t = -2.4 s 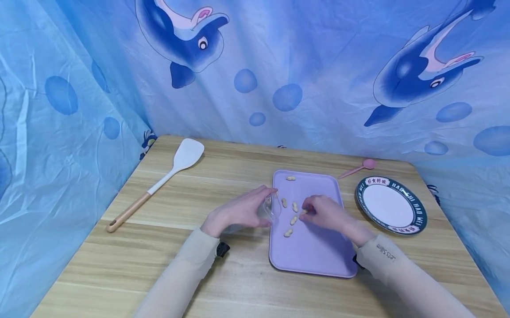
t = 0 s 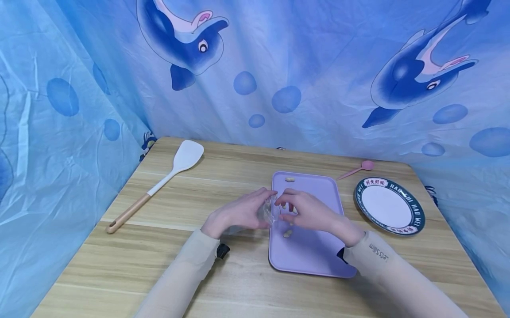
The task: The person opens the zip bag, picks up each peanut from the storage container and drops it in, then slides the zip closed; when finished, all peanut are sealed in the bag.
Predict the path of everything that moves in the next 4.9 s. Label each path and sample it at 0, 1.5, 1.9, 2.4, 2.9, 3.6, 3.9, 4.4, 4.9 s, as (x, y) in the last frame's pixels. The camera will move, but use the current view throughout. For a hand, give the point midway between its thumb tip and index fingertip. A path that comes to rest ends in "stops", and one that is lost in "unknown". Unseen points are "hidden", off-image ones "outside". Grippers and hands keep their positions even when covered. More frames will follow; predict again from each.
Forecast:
peanut in shell: (294, 208) (294, 208) (294, 208) (294, 207) (295, 207) (296, 201) (291, 201) (284, 205) (279, 207)
right hand: (273, 214) (289, 202) (291, 206) (290, 210) (290, 211) (290, 205) (286, 204) (278, 209) (273, 213)

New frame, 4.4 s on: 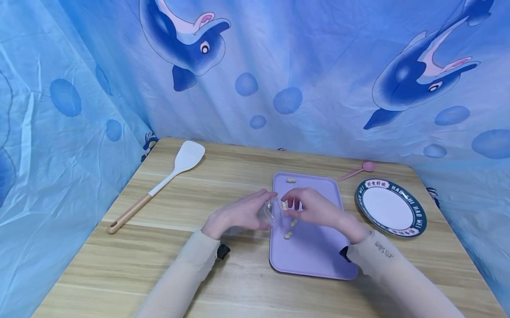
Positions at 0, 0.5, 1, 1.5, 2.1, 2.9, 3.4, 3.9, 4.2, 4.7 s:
peanut in shell: (294, 223) (294, 223) (294, 223) (294, 223) (294, 223) (294, 222) (293, 221) (294, 217) (294, 210) (285, 206)
right hand: (279, 210) (274, 214) (274, 213) (277, 212) (286, 213) (288, 226) (288, 226) (289, 222) (289, 213) (279, 210)

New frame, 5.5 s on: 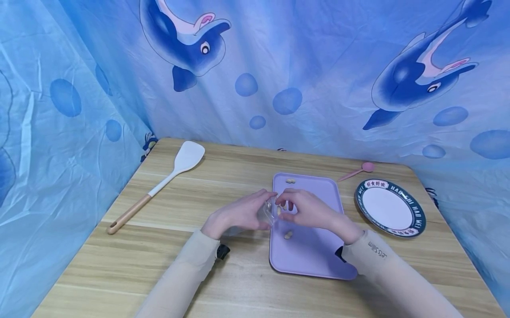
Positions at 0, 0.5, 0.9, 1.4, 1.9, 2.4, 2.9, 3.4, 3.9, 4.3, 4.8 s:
peanut in shell: (288, 235) (288, 235) (288, 235) (288, 235) (288, 235) (288, 235) (288, 235) (288, 233) (290, 218) (285, 209) (278, 209)
right hand: (274, 213) (274, 213) (275, 213) (282, 215) (283, 231) (282, 239) (283, 240) (282, 237) (285, 223) (280, 214) (273, 214)

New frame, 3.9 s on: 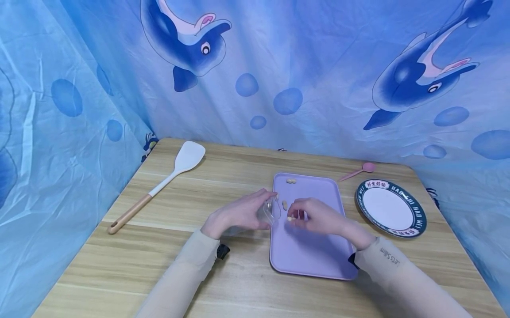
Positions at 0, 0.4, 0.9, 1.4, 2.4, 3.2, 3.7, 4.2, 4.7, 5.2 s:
peanut in shell: (291, 218) (285, 209) (278, 209) hidden hidden hidden hidden hidden hidden hidden
right hand: (286, 223) (280, 214) (273, 214) (273, 213) (281, 199) (291, 180) (289, 181) stops

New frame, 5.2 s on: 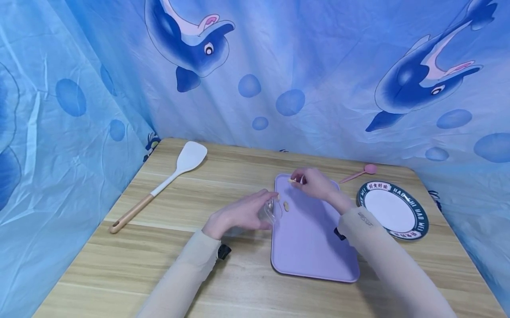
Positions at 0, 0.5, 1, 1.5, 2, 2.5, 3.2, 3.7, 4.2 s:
peanut in shell: (292, 180) (283, 194) (281, 210) hidden hidden hidden hidden hidden hidden
right hand: (288, 184) (280, 198) (277, 213) (276, 215) (276, 214) (280, 209) (285, 200) (282, 208) (282, 209)

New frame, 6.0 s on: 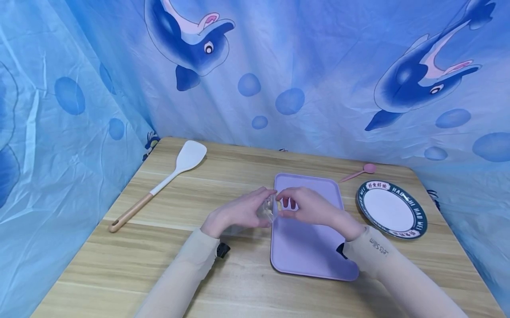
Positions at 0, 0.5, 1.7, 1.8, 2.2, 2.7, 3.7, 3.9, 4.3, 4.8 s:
right hand: (273, 210) (273, 210) (275, 206) (277, 203) (281, 195) (277, 196) (273, 198) (273, 198) (275, 197) (279, 193)

